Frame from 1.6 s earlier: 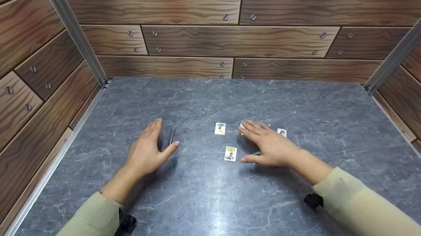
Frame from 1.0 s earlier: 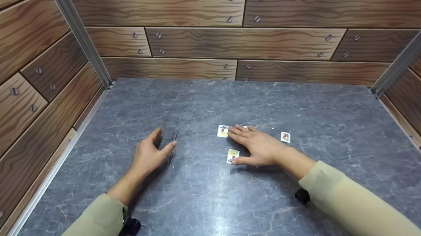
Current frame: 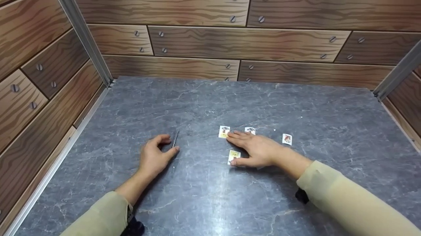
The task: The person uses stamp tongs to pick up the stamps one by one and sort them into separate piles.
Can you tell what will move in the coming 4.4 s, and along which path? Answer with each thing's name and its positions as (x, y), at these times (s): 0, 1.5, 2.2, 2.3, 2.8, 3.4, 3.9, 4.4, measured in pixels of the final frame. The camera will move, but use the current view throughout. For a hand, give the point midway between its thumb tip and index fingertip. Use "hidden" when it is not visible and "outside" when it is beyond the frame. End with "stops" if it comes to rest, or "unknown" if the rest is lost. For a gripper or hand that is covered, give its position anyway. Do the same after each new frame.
metal stamp tongs: (174, 144) (174, 136) (183, 124) (185, 123) (196, 123) (202, 125) (204, 127) (205, 129)
left hand: (182, 145) (179, 137) (189, 127) (191, 126) (201, 128) (206, 129) (208, 131) (209, 131)

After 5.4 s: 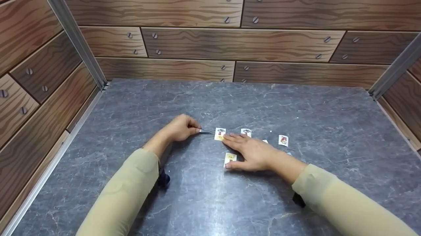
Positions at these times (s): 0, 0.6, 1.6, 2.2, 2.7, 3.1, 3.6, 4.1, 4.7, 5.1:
metal stamp tongs: (201, 132) (202, 132) (196, 127) (180, 123) (165, 122) (157, 124) (151, 126) stops
yellow and white stamp: (220, 134) (220, 134) (214, 130) (199, 125) (185, 123) (176, 123) (170, 125) stops
left hand: (207, 134) (206, 134) (200, 131) (184, 127) (170, 126) (163, 127) (157, 130) (156, 131) (157, 130) (154, 128)

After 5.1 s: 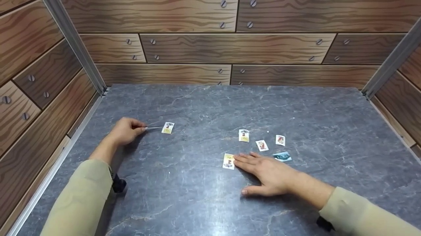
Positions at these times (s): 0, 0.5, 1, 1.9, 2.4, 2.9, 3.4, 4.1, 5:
metal stamp tongs: (148, 128) (148, 126) (172, 129) (206, 151) (208, 151) (211, 152) (211, 153) (212, 153) (196, 141)
yellow and white stamp: (229, 161) (229, 161) (229, 161) (229, 161) (229, 161) (229, 161) (229, 161) (229, 161) (214, 148)
left hand: (154, 131) (155, 129) (178, 132) (210, 153) (212, 153) (215, 154) (216, 155) (215, 155) (198, 144)

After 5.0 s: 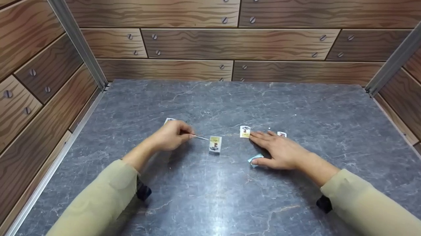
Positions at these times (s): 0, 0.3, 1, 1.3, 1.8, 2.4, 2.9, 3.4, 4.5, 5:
metal stamp tongs: (197, 137) (181, 129) (151, 119) (147, 118) (147, 118) (146, 120) (144, 120) (140, 117) (204, 116) (219, 128)
yellow and white stamp: (215, 144) (201, 135) (170, 123) (166, 122) stops
left hand: (199, 140) (185, 133) (157, 123) (153, 122) (153, 121) (152, 123) (151, 125) (148, 120) (208, 120) (223, 131)

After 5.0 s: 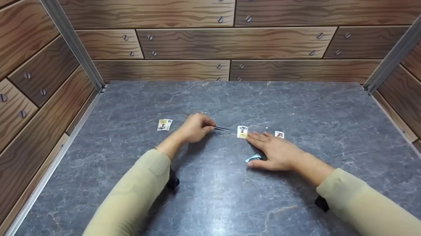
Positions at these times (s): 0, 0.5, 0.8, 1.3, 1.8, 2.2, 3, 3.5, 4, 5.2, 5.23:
metal stamp tongs: (216, 128) (221, 131) (222, 130) (225, 129) (226, 130) (227, 131) (227, 131) (225, 130) (219, 124) (184, 114) (182, 114)
yellow and white stamp: (242, 132) (242, 132) (242, 132) (242, 132) (242, 132) (242, 132) (242, 131) (242, 130) (235, 124) (198, 111) (197, 111)
left hand: (221, 131) (224, 134) (225, 133) (228, 132) (229, 133) (230, 133) (231, 133) (229, 133) (221, 128) (186, 119) (184, 119)

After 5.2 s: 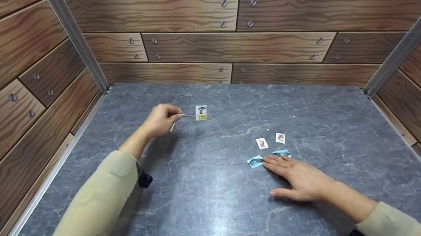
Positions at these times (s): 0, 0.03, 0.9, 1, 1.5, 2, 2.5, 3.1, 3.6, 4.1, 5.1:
metal stamp tongs: (187, 115) (185, 115) (156, 122) (153, 123) (147, 128) (147, 128) (147, 128) (141, 129) (135, 127) (158, 123) (230, 147)
yellow and white stamp: (201, 113) (200, 113) (169, 119) (167, 120) (161, 124) stops
left hand: (189, 120) (187, 120) (159, 126) (157, 127) (151, 131) (152, 132) (153, 131) (148, 132) (144, 130) (164, 126) (234, 149)

